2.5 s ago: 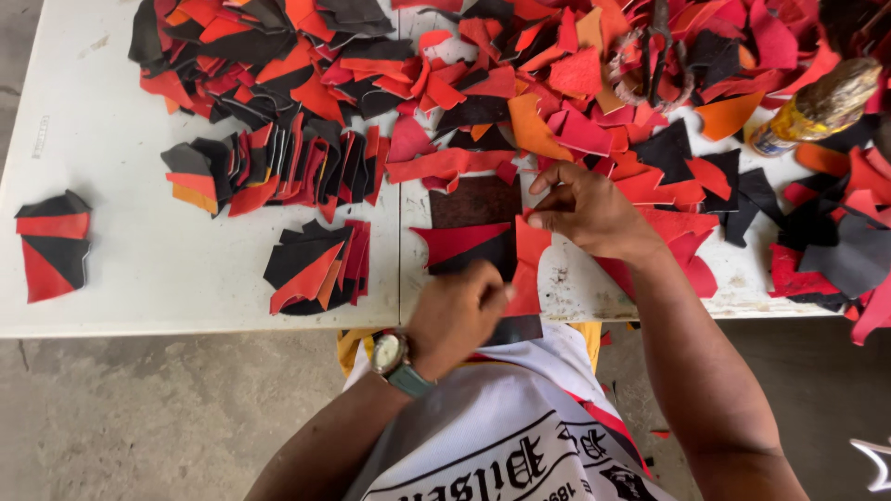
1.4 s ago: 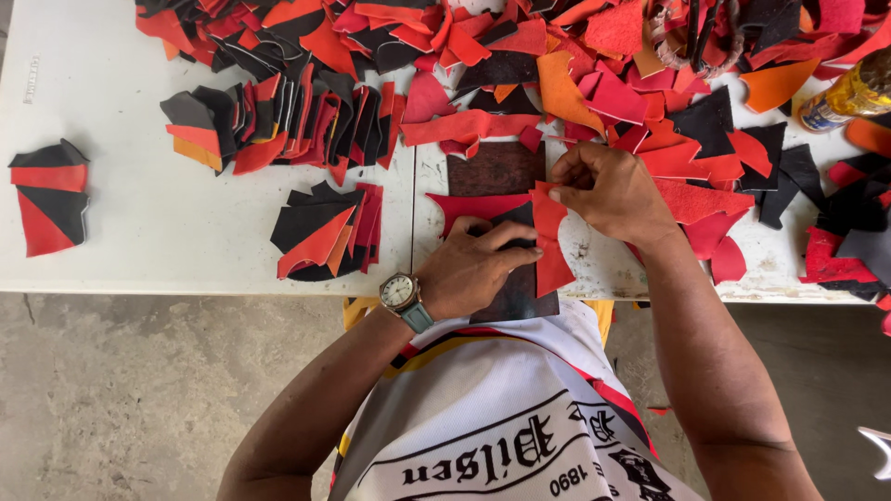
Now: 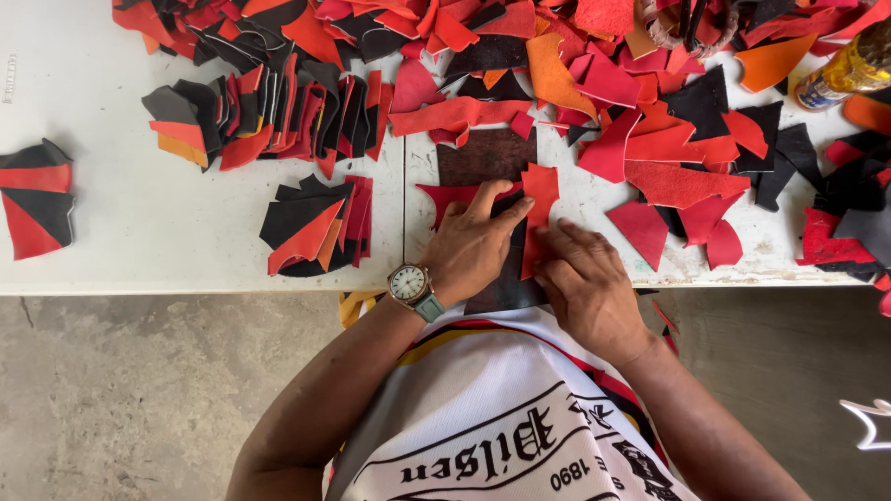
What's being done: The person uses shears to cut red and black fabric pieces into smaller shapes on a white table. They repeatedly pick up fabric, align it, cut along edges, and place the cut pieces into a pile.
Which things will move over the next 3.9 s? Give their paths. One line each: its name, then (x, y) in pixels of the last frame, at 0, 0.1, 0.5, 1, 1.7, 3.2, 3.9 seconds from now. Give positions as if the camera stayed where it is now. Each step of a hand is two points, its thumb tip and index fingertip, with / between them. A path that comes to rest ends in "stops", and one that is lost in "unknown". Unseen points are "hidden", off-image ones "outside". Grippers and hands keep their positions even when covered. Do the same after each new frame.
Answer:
crimson and black fan-shaped patch: (459, 202) (457, 202) (484, 219) (488, 218) (503, 237) (470, 250) (234, 260)
red-orange fabric strip: (537, 216) (538, 216) (538, 218) (539, 219) (496, 158) (469, 177) (303, 232)
left hand: (505, 236)/(527, 202) (506, 233)/(525, 198) (497, 215)/(526, 186) (499, 216)/(524, 176) (507, 201)/(504, 192) (486, 203)/(474, 169) (288, 236)/(294, 213)
right hand: (541, 277)/(546, 268) (540, 275)/(548, 269) (540, 279)/(540, 264) (532, 296)/(540, 265) (547, 211)/(530, 182) (510, 215)/(495, 179) (454, 275)/(438, 230)

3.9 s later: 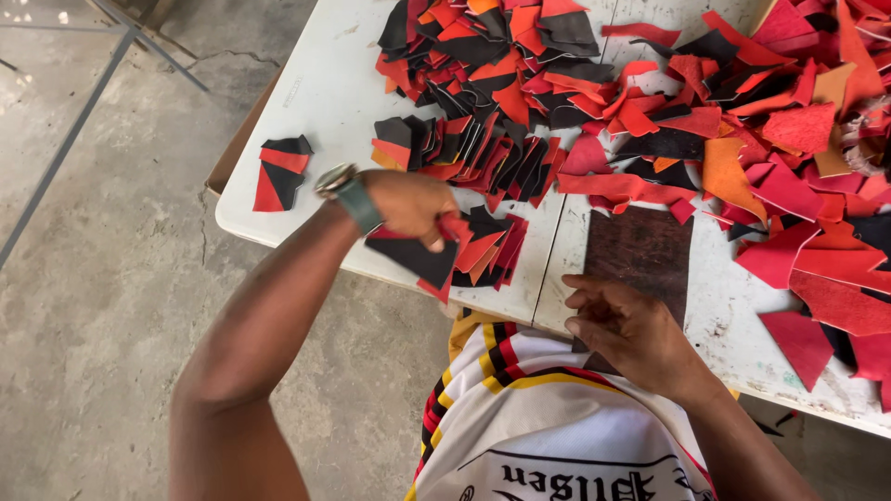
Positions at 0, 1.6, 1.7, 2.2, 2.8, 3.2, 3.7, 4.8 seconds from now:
large shears with wrapped handles: outside outside outside outside outside outside (875, 312) (828, 314)
crimson and black fan-shaped patch: (415, 253) (459, 223) stops
pink-red and black patch: hidden hidden hidden (620, 262) (612, 283) (609, 282) (610, 278) (634, 265)
left hand: (437, 250)/(446, 234) (574, 64)/(571, 63) (584, 188)/(587, 185) (597, 272)/(605, 232) (605, 264)/(609, 253) (598, 259)/(601, 250) (637, 234)/(606, 245) (637, 296)/(649, 297)
right hand: (574, 327)/(569, 283) (615, 381)/(617, 339) (626, 387)/(632, 345) (650, 390)/(658, 348) (874, 137)/outside outside (809, 376)/(802, 305) (740, 340)/(792, 304)

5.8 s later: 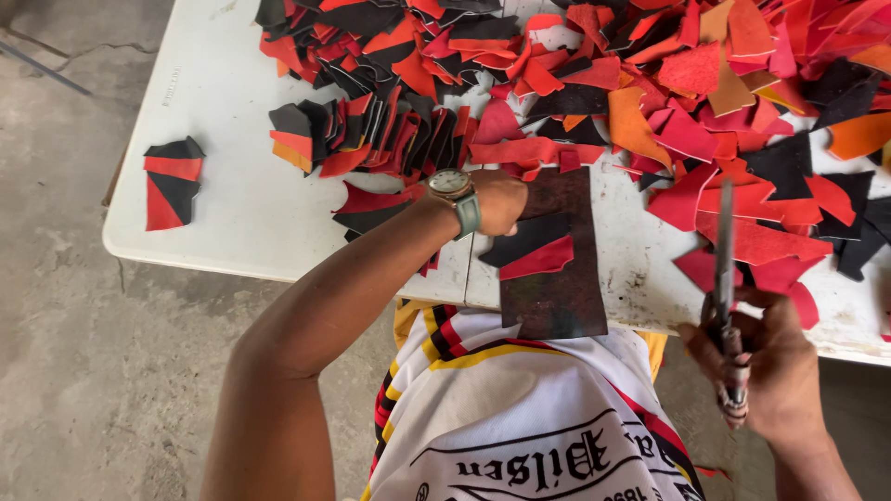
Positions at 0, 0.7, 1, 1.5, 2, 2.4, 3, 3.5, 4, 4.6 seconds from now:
large shears with wrapped handles: (725, 313) (681, 363) (694, 354) (660, 341) (652, 345) (648, 338) (647, 348) (661, 352) (728, 276) (715, 261)
pink-red and black patch: (532, 248) (553, 245) (568, 231) (624, 237) (616, 245) (618, 249) (617, 280) (634, 307) (538, 260) (526, 248)
left hand: (513, 231)/(498, 216) (554, 257)/(535, 214) (575, 237)/(583, 206) (624, 246)/(645, 230) (612, 250)/(630, 236) (618, 256)/(637, 241) (616, 290)/(635, 273) (634, 316)/(654, 301) (547, 248)/(573, 201) (534, 237)/(537, 212)
right hand: (689, 330)/(729, 301) (656, 390)/(667, 385) (658, 367)/(662, 378) (624, 345)/(625, 333) (610, 343)/(621, 331) (609, 331)/(619, 352) (609, 337)/(613, 355) (624, 342)/(626, 360) (704, 303)/(733, 300) (711, 292)/(745, 262)

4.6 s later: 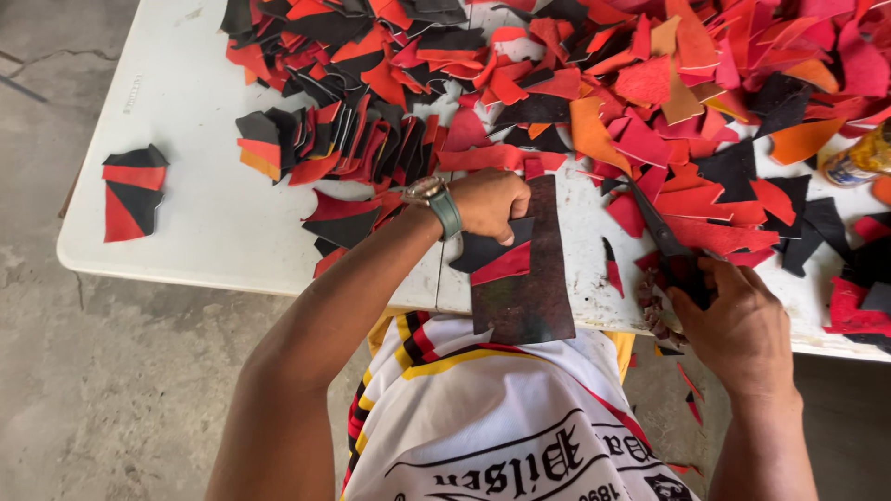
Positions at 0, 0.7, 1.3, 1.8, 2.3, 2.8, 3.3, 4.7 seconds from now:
large shears with wrapped handles: (675, 262) (672, 262) (769, 180) (770, 173) (777, 188) stops
long pointed red fabric piece: hidden hidden hidden hidden (720, 228) (742, 188) (545, 258) (637, 158)
black four-sided fabric piece: hidden hidden hidden hidden hidden (669, 236) (669, 236) (554, 246)
right hand: (673, 292)/(703, 262) (641, 322)/(675, 268) (726, 232)/(763, 200) (717, 201)/(727, 203) (715, 226)/(732, 203) (771, 206)/(779, 190) (574, 252)/(575, 247) (555, 228)/(548, 193)

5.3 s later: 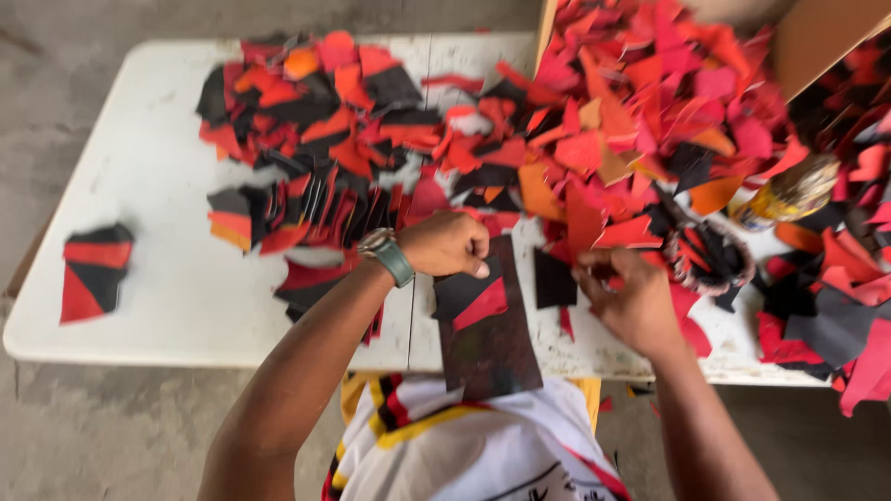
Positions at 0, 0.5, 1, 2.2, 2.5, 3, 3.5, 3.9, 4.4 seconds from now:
large shears with wrapped handles: (696, 244) (696, 244) (696, 244) (700, 238) (701, 241) (700, 229) (672, 239) stops
black and orange-red patch: hidden hidden hidden (418, 128) (465, 154) (491, 296) (472, 302) stops
right hand: (579, 273)/(586, 260) (570, 303)/(576, 289) (584, 282)/(586, 256) (699, 293)/(721, 253) (708, 266)/(715, 253) (706, 258)/(726, 237) (664, 259)/(671, 246) (510, 333)/(525, 328) (514, 328)/(538, 327)

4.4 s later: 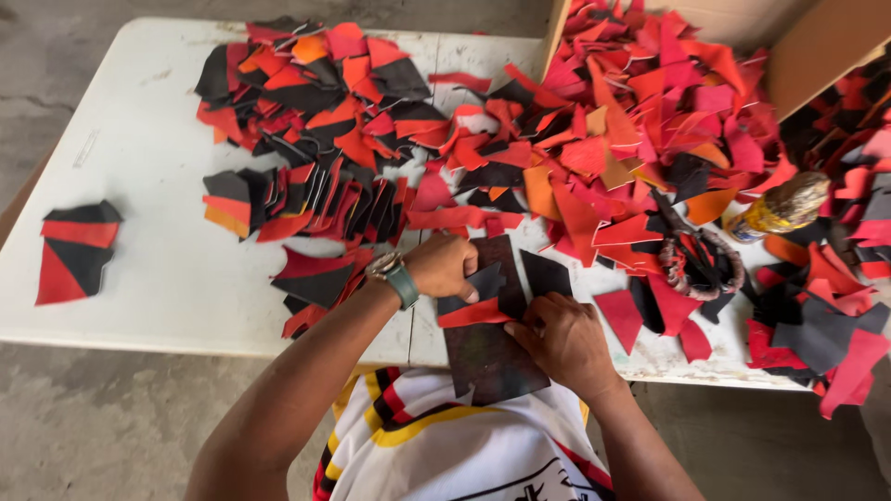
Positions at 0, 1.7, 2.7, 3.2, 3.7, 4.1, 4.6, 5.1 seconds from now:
pink-red and black patch: hidden hidden (458, 273) (467, 295) (471, 304) (471, 301) (471, 311) (472, 312)
black and orange-red patch: (473, 299) (473, 299) (525, 316) (548, 330) stops
left hand: (471, 301)/(463, 276) (475, 197)/(496, 241) (445, 273)/(446, 262) (462, 289)/(452, 275) (462, 300)/(449, 285) (462, 297)/(442, 282) (461, 306)/(446, 290) (463, 307)/(447, 291)
right hand: (510, 328)/(534, 328) (570, 177)/(576, 173) (537, 322)/(544, 308) (564, 320)/(556, 296) (571, 318)/(563, 293) (568, 316)/(561, 295) (564, 319)/(558, 293) (588, 288)/(562, 291)

